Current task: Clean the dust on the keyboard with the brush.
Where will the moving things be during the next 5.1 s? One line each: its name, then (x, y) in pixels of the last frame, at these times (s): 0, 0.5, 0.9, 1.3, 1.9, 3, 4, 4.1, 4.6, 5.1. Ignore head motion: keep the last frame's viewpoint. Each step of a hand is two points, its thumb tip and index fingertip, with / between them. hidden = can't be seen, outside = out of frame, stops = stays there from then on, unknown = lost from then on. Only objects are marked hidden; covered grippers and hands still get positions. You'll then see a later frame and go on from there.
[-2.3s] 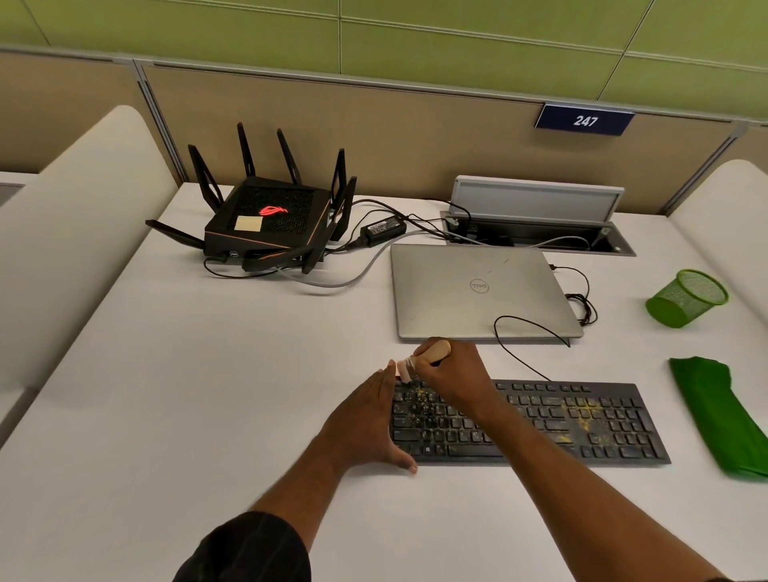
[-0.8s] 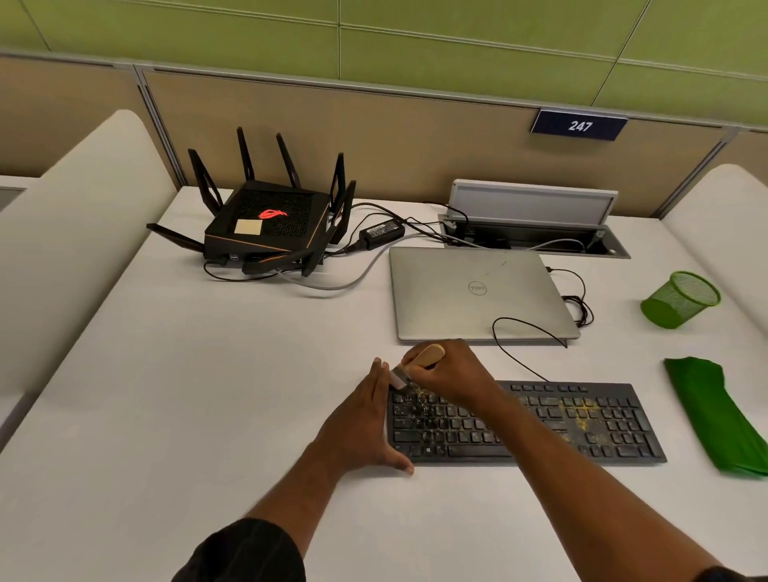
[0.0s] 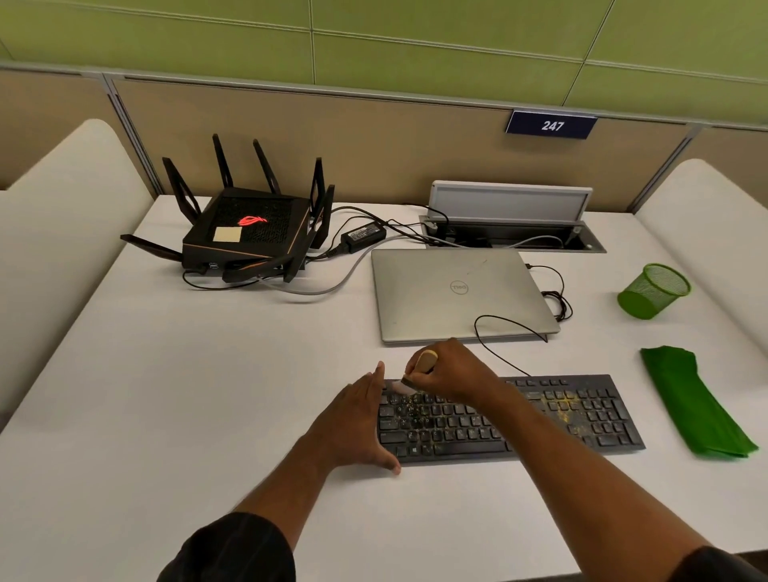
small wooden-handled brush: (416, 372) (432, 371) (430, 369) (434, 367) (459, 373) (508, 372) (541, 372) (551, 370) (563, 370) (565, 373)
left hand: (408, 468)/(383, 359) (408, 467)/(392, 361) (413, 467)/(397, 361) (420, 467)/(406, 362) (436, 463)/(419, 364) (465, 461)/(445, 365) (498, 459)/(480, 364) (502, 460)/(482, 364) (514, 458)/(495, 364) (513, 459)/(496, 365)
right hand: (413, 378)/(407, 378) (430, 378)/(424, 375) (427, 375)/(421, 370) (431, 374)/(424, 369) (454, 381)/(449, 377) (505, 376)/(502, 377) (535, 380)/(533, 377) (544, 379)/(542, 374) (562, 370)/(554, 373) (562, 378)/(559, 379)

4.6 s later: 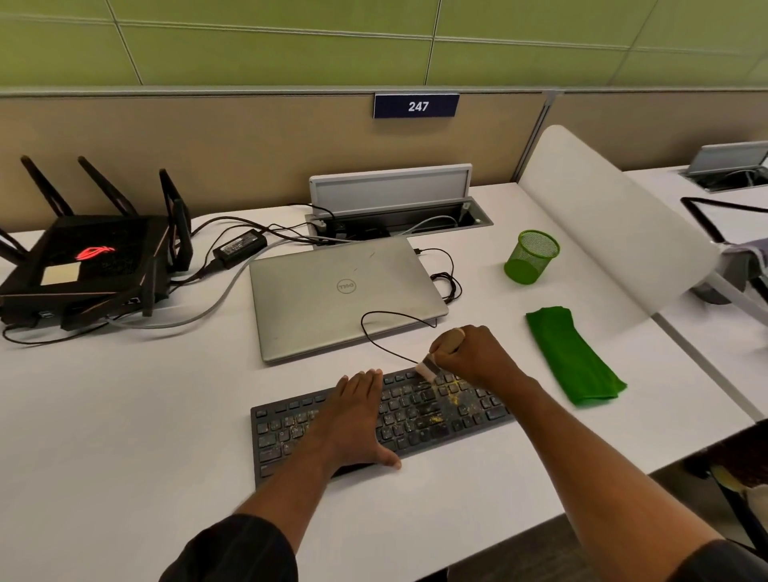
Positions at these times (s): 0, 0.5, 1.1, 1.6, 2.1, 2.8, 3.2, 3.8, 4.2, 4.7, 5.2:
small wooden-handled brush: (439, 356) (443, 359) (433, 368) (437, 366) (429, 366) (429, 369) (428, 373) (427, 365) (428, 365) (418, 369) (420, 372)
left hand: (405, 455)/(380, 362) (405, 456)/(381, 363) (415, 452)/(387, 362) (425, 450)/(393, 361) (424, 449)/(387, 363) (421, 447)/(385, 363) (420, 448)/(385, 364) (410, 451)/(372, 365) stops
right hand: (437, 358)/(433, 361) (441, 364)/(439, 365) (426, 371)/(421, 375) (434, 373)/(429, 374) (423, 372)/(423, 374) (421, 373)/(419, 376) (422, 377)/(418, 379) (421, 369)/(418, 373) (422, 369)/(418, 372) (411, 373)/(407, 376) (412, 376)/(409, 379)

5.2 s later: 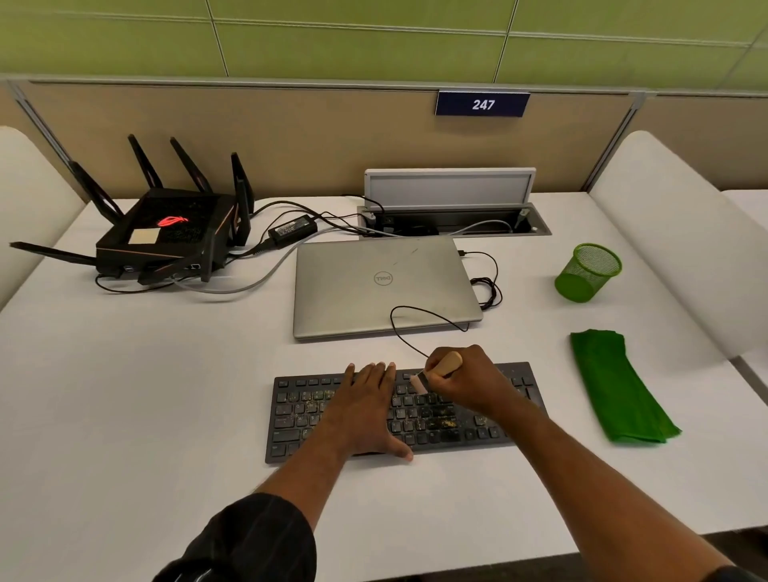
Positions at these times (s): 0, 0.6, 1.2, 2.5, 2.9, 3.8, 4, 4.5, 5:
small wooden-handled brush: (437, 372) (435, 370) (438, 366) (425, 372) (414, 370) (413, 373) (411, 368) (397, 373) (400, 380)
left hand: (415, 449)/(393, 358) (415, 449)/(393, 358) (415, 451)/(393, 359) (413, 450)/(389, 359) (402, 453)/(383, 359) (401, 452)/(378, 359) (397, 453)/(373, 359) (383, 454)/(361, 360) (383, 454)/(360, 361)
right hand: (428, 375)/(425, 377) (427, 372)/(423, 374) (430, 369)/(426, 372) (418, 375)/(411, 377) (407, 372)/(402, 372) (405, 378)/(403, 379) (402, 369)/(398, 371) (388, 375)/(386, 378) (387, 384)/(388, 387)

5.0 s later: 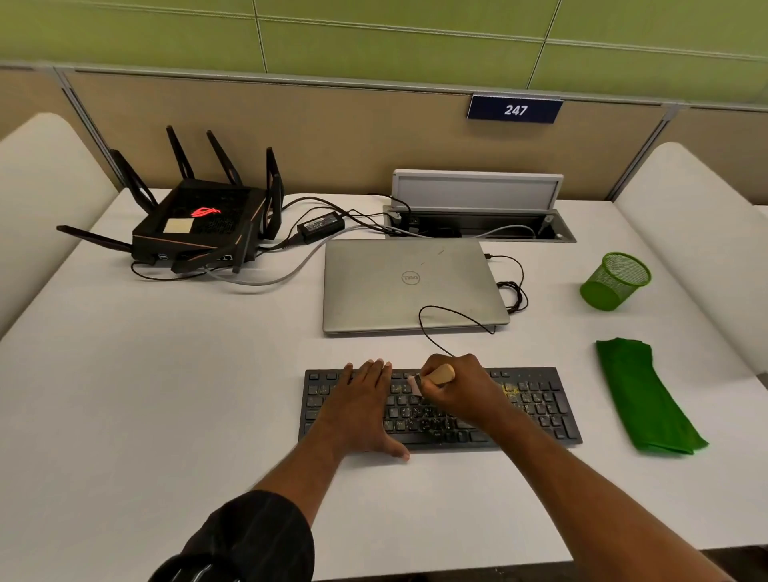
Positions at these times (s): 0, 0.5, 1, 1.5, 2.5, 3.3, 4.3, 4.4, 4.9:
small wooden-handled brush: (432, 378) (418, 377) (418, 376) (410, 370) (402, 373) (389, 375) (373, 373) (373, 369) (374, 377)
left hand: (412, 450)/(389, 358) (409, 449)/(385, 358) (405, 450)/(381, 358) (402, 449)/(379, 360) (379, 449)/(360, 357) (365, 450)/(356, 359) (353, 450)/(348, 359) stops
right hand: (420, 381)/(420, 384) (409, 380)/(406, 382) (409, 377)/(406, 381) (401, 372)/(398, 373) (393, 376)/(394, 379) (377, 377)/(379, 381) (361, 372)/(364, 375) (361, 368)/(363, 371) (362, 377)/(364, 378)

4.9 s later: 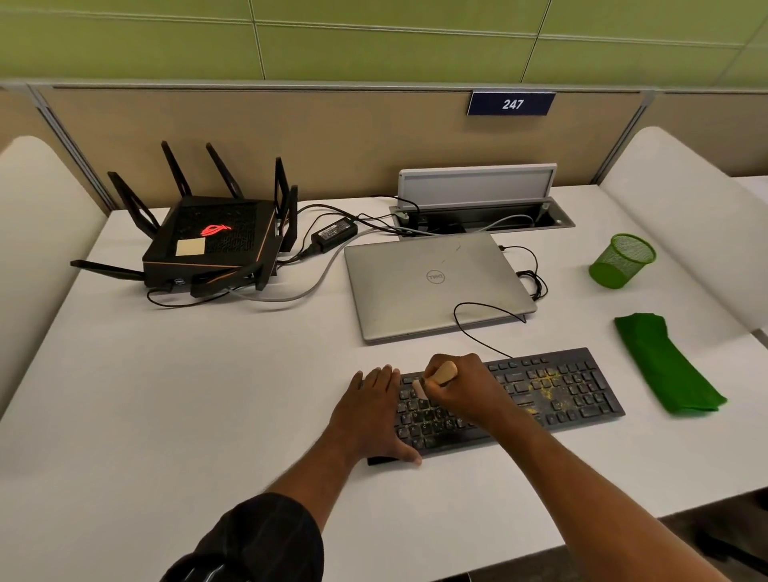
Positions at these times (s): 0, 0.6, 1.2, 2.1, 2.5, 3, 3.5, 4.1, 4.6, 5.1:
small wooden-handled brush: (436, 379) (429, 374) (426, 381) (412, 375) (412, 371) (402, 377) (394, 376) (388, 385) stops
left hand: (423, 454)/(396, 364) (420, 454)/(394, 364) (417, 455)/(392, 363) (407, 458)/(381, 364) (403, 458)/(376, 365) (400, 459)/(371, 368) (395, 462)/(364, 369) (390, 463)/(360, 373) (383, 461)/(351, 369) (384, 467)/(367, 360)
right hand: (424, 381)/(425, 382) (417, 375)/(417, 378) (414, 383)/(417, 385) (402, 378)/(401, 381) (401, 372)/(399, 376) (391, 378)/(390, 381) (384, 379)/(383, 379) (379, 389)/(380, 392) (372, 378)/(371, 381) (376, 387)/(370, 387)

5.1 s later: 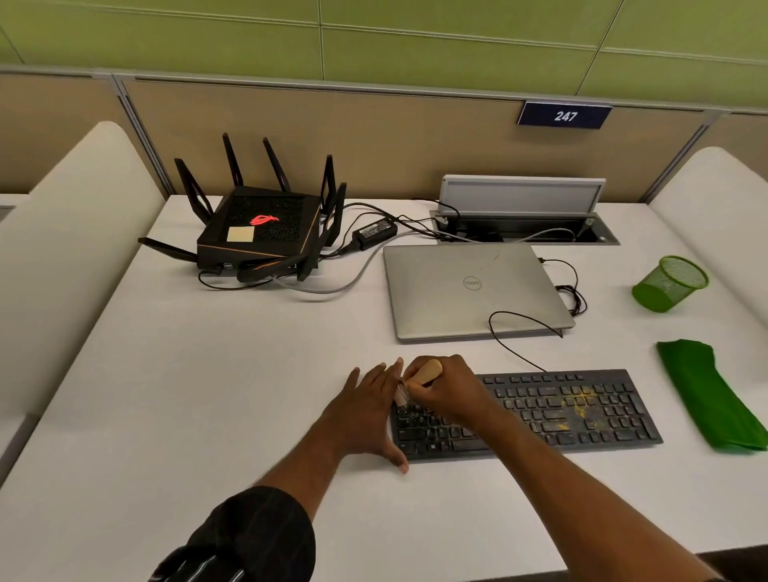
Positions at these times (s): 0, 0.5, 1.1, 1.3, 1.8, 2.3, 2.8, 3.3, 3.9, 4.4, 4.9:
small wooden-handled brush: (419, 379) (423, 385) (430, 387) (429, 380) (441, 381) (453, 381) (470, 383) (485, 384) (503, 378) (517, 381) (530, 382)
left hand: (411, 464)/(401, 357) (414, 463)/(402, 356) (406, 463)/(387, 367) (410, 464)/(392, 367) (412, 465)/(395, 368) (420, 463)/(403, 366) (431, 460)/(416, 364) (445, 462)/(429, 364) (463, 458)/(442, 365) (479, 457)/(458, 364) (500, 455)/(475, 364)
right hand: (411, 385)/(404, 384) (419, 393)/(411, 387) (425, 392)/(418, 388) (428, 385)/(419, 382) (438, 385)/(430, 382) (451, 384)/(442, 383) (468, 387)/(458, 386) (484, 389)/(474, 387) (503, 383)/(493, 384) (519, 385)/(510, 386) (531, 385)/(523, 386)

